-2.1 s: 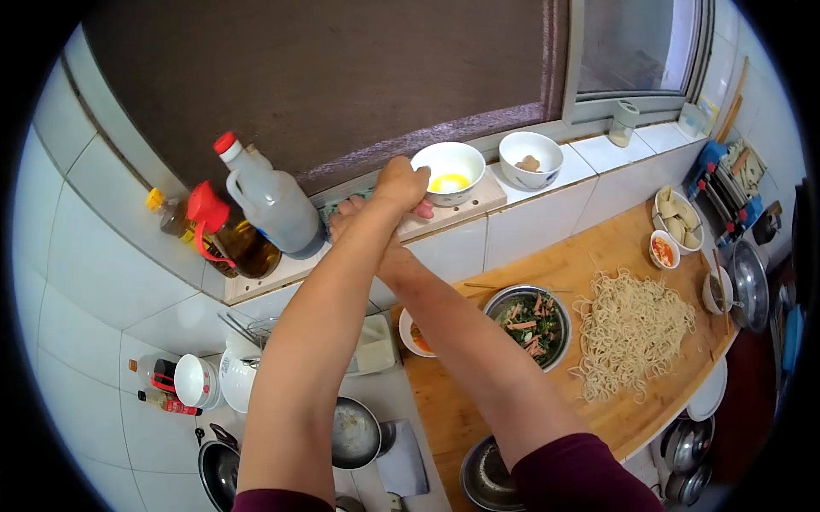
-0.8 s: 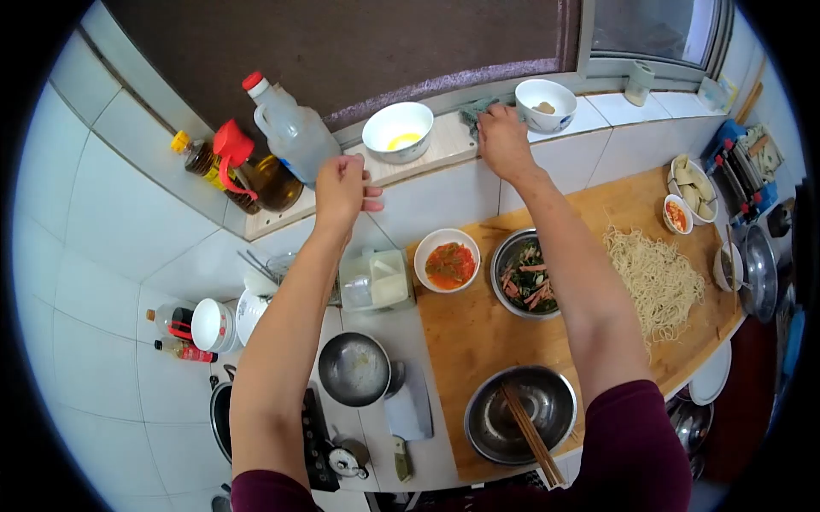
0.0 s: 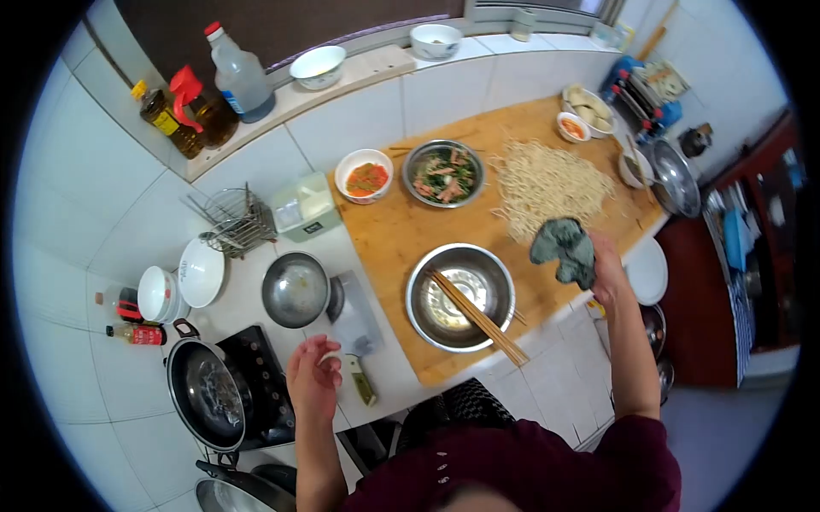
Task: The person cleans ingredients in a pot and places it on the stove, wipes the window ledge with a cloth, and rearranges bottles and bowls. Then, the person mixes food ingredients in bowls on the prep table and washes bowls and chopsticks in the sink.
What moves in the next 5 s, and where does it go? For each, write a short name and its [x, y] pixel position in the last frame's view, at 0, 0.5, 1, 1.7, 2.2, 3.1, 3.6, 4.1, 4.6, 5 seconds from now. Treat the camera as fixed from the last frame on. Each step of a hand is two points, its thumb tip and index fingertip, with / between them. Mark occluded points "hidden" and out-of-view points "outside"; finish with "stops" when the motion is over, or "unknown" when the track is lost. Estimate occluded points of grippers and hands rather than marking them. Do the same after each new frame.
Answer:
white floral bowl with oil: [318, 68] [318, 68] [318, 68] [318, 68] [318, 68] [320, 67] [326, 229] [426, 355] [449, 348] [454, 357]
gray-green cloth: [564, 250] [588, 357] [576, 315] [547, 290] stops
large steel mixing bowl: [460, 297] [460, 297] [463, 299] [444, 271] [449, 260] stops
left hand: [311, 341]/[322, 335] [412, 377]/[413, 367] [434, 336]/[436, 338] [436, 317]/[439, 315] [420, 311]/[423, 314] [310, 77]/[312, 77] [311, 252]/[305, 237] [422, 378]/[396, 364] [445, 371]/[415, 356] [455, 377]/[427, 363]
right hand: [582, 227]/[567, 229] [605, 343]/[596, 343] [583, 303]/[576, 310] [549, 290]/[543, 278] [548, 286]/[542, 273] [548, 289]/[542, 274] stops

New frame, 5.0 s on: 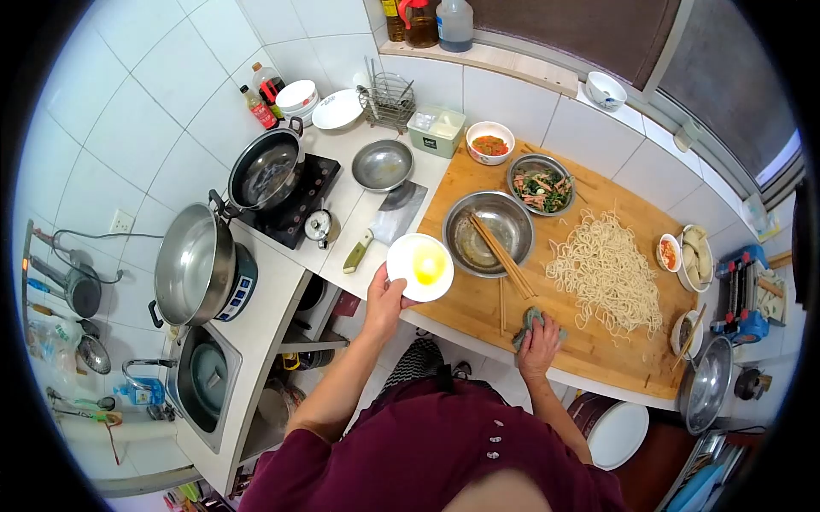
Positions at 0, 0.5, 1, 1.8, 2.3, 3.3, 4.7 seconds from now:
white floral bowl with oil: [419, 268] [403, 278] [374, 276] [278, 270] [272, 255] [275, 259] [282, 207]
left hand: [405, 277]/[401, 253] [391, 291]/[392, 276] [358, 291]/[358, 273] [263, 279]/[268, 269] [259, 263]/[264, 254] [264, 267]/[269, 255] [268, 215]/[268, 203]
right hand: [530, 330]/[536, 317] [529, 331]/[535, 318] [528, 334]/[537, 315] [317, 248]/[323, 247] [328, 236]/[330, 238] [339, 230]/[338, 234] [428, 273]/[432, 263]

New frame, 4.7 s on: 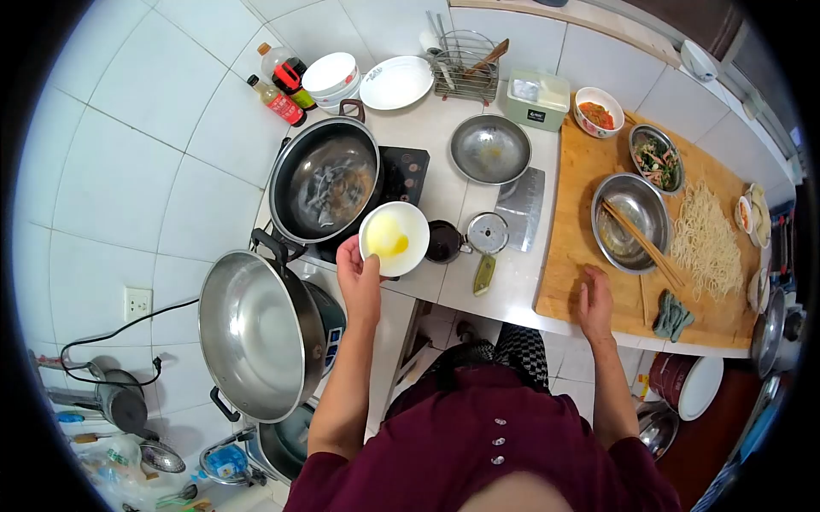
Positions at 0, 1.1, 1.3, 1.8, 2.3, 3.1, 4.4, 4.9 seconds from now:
white floral bowl with oil: [393, 238] [418, 218] [420, 215] [430, 215] [426, 214] [428, 214] [567, 288] [593, 293]
left hand: [372, 254]/[364, 235] [390, 230]/[384, 194] [389, 230]/[384, 191] [397, 220]/[392, 185] [389, 217]/[385, 180] [389, 219]/[384, 179] [554, 284]/[551, 270] [584, 279]/[578, 273]
right hand: [587, 281]/[588, 268] [588, 288]/[589, 277] [588, 287]/[590, 277] [589, 287]/[590, 277] [588, 288]/[589, 276] [587, 288]/[588, 276] [627, 284]/[615, 286] [631, 289]/[621, 292]

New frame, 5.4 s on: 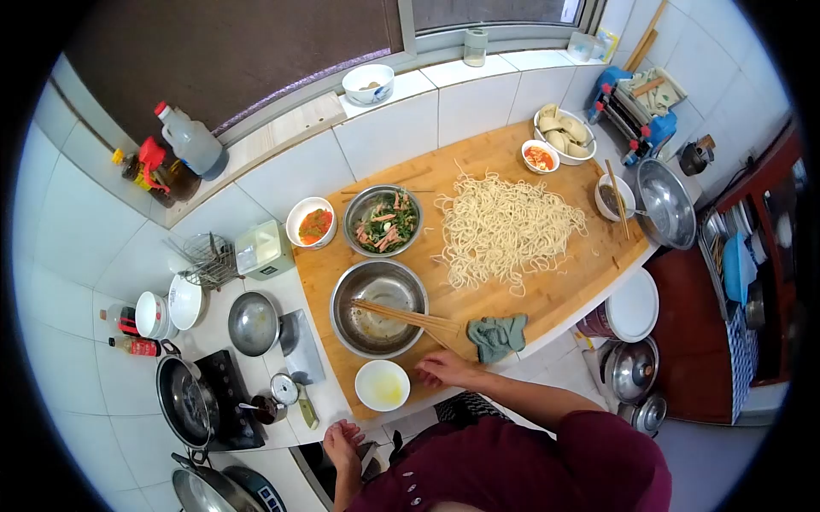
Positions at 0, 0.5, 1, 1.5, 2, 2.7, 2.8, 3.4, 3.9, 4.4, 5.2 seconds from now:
left hand: [334, 421]/[344, 420] [392, 507]/[389, 507] outside outside outside/[502, 509] outside outside outside outside outside unknown
right hand: [419, 361]/[417, 367] [405, 435]/[405, 438] [380, 491]/[384, 492] [360, 497]/[367, 497] outside [387, 468]/[392, 465] [396, 442]/[396, 437] outside outside outside unknown

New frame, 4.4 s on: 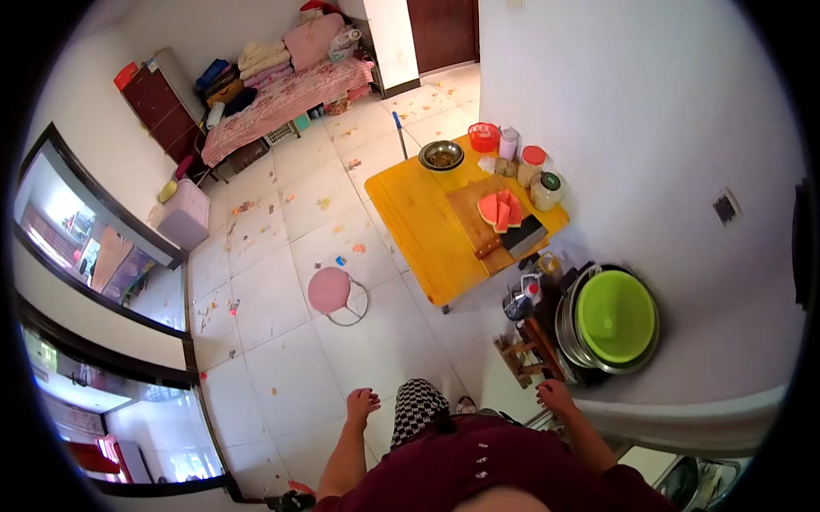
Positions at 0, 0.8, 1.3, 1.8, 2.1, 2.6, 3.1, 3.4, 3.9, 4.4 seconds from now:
steel bowl of cooked vegetables in sauce: [441, 155] [440, 151] [440, 146] [512, 275] [566, 451] outside outside hidden hidden hidden
pale green enamel basin: hidden [440, 156] [438, 150] [507, 279] [556, 443] outside outside outside hidden hidden
left hand: [366, 386]/[370, 386] [428, 162]/[426, 162] [425, 158]/[427, 155] [479, 266]/[490, 264] [547, 420]/[558, 423] outside outside outside unknown
right hand: [540, 385]/[536, 387] [471, 374]/[469, 380] [449, 353]/[444, 358] [510, 371]/[511, 372] [546, 485]/[534, 490] outside outside unknown

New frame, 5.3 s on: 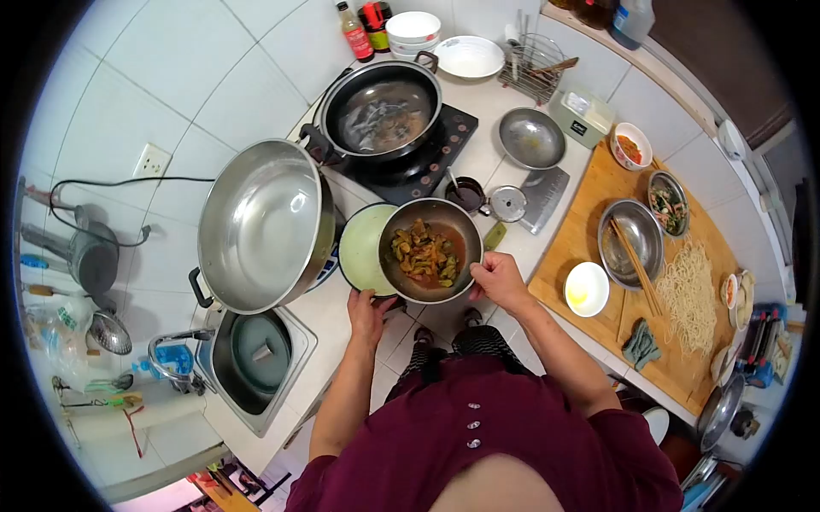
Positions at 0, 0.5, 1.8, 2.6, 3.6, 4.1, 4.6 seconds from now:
steel bowl of cooked vegetables in sauce: [430, 251] [419, 269] [429, 288] [312, 380] [250, 366] [246, 362] [242, 357]
left hand: [372, 286]/[371, 274] [364, 283]/[373, 278] [361, 315]/[377, 312] [290, 397]/[304, 382] [229, 374]/[239, 368] [226, 366]/[236, 365] [222, 360]/[231, 361]
right hand: [470, 264]/[475, 276] [459, 285]/[461, 295] [469, 302]/[473, 315] [340, 364]/[351, 373] [406, 354]/[407, 362] stops

